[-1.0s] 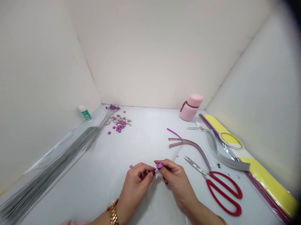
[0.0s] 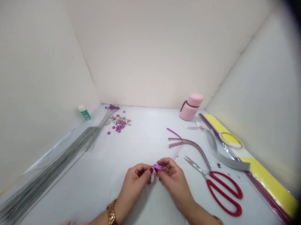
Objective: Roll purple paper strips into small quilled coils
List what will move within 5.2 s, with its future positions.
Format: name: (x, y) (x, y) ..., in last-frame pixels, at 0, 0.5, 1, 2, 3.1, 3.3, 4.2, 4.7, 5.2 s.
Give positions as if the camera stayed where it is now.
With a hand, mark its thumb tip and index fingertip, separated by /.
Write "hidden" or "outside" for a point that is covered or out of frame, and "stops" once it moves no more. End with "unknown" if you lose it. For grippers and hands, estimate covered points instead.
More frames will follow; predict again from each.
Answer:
purple paper strip with white back: (156, 168) (151, 175) (150, 172) (154, 169) (159, 166) (163, 170) (159, 159) stops
left hand: (154, 169)/(156, 173) (147, 162)/(147, 165) (145, 160)/(145, 167) (152, 170)/(152, 176) (155, 175)/(159, 182) (155, 180)/(159, 188) (154, 176)/(157, 182) (153, 177)/(158, 181) (158, 171)/(158, 178)
right hand: (156, 168)/(159, 165) (151, 180)/(156, 186) (157, 179)/(149, 177) (153, 170)/(153, 165) (155, 168)/(158, 177) (162, 160)/(161, 167) (158, 164)/(159, 175) (158, 164)/(159, 177) (158, 165)/(160, 174)

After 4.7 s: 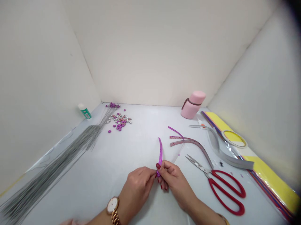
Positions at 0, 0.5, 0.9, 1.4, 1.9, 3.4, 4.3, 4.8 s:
left hand: (154, 175)/(159, 179) (159, 170)/(159, 177) (157, 173)/(160, 180) (153, 179)/(158, 182) (156, 176)/(159, 181) (152, 175)/(158, 175) (154, 174)/(160, 175) (157, 171)/(158, 173)

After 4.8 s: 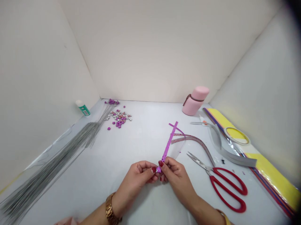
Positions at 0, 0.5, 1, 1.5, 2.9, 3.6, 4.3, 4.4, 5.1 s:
purple paper strip with white back: (166, 153) (161, 157) (161, 155) (156, 154) (150, 159) (154, 171) (150, 172) stops
left hand: (158, 169)/(159, 171) (160, 171)/(161, 179) (155, 173)/(160, 183) (156, 165)/(157, 173) (155, 167)/(157, 170) (156, 167)/(158, 170) (150, 166)/(152, 167) (151, 167)/(152, 167) (149, 169)/(151, 168)
right hand: (160, 163)/(162, 173) (160, 161)/(162, 173) (160, 160)/(162, 172) (161, 166)/(155, 163) (157, 168)/(155, 173) (155, 174)/(155, 178) (152, 174)/(152, 177) (152, 174)/(151, 177) (153, 172)/(152, 177)

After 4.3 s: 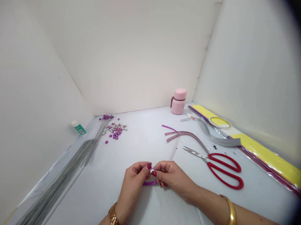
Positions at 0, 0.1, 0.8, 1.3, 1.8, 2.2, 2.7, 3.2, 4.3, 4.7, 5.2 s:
left hand: (150, 166)/(152, 167) (151, 166)/(152, 167) (150, 169)/(151, 168) (152, 173)/(157, 169) (153, 168)/(157, 169) (153, 167)/(155, 169) (150, 169)/(153, 171) (150, 166)/(154, 164) (150, 171)/(155, 170) (152, 169)/(154, 167) (150, 169)/(152, 169)
right hand: (153, 172)/(154, 176) (153, 173)/(153, 176) (153, 169)/(154, 175) (155, 166)/(153, 174) (154, 167)/(154, 176) (154, 170)/(154, 177) (153, 170)/(154, 179) (153, 167)/(153, 175) (155, 167)/(153, 176) (154, 168)/(153, 174) (152, 170)/(151, 176)

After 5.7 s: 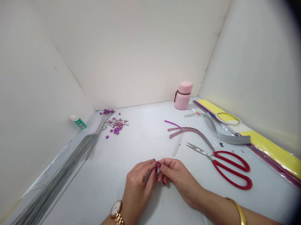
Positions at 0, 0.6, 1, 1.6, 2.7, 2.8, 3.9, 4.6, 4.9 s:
left hand: (153, 171)/(158, 165) (152, 165)/(153, 164) (151, 167)/(156, 167) (152, 166)/(154, 160) (151, 167)/(155, 167) (151, 168)/(156, 167) (154, 164)/(156, 166) (152, 169)/(158, 168) (155, 166)/(156, 161)
right hand: (157, 163)/(156, 172) (154, 166)/(155, 174) (156, 166)/(155, 174) (157, 165)/(154, 169) (155, 167)/(155, 174) (155, 167)/(155, 174) (156, 166)/(155, 171) (157, 165)/(154, 168) (156, 165)/(154, 166)

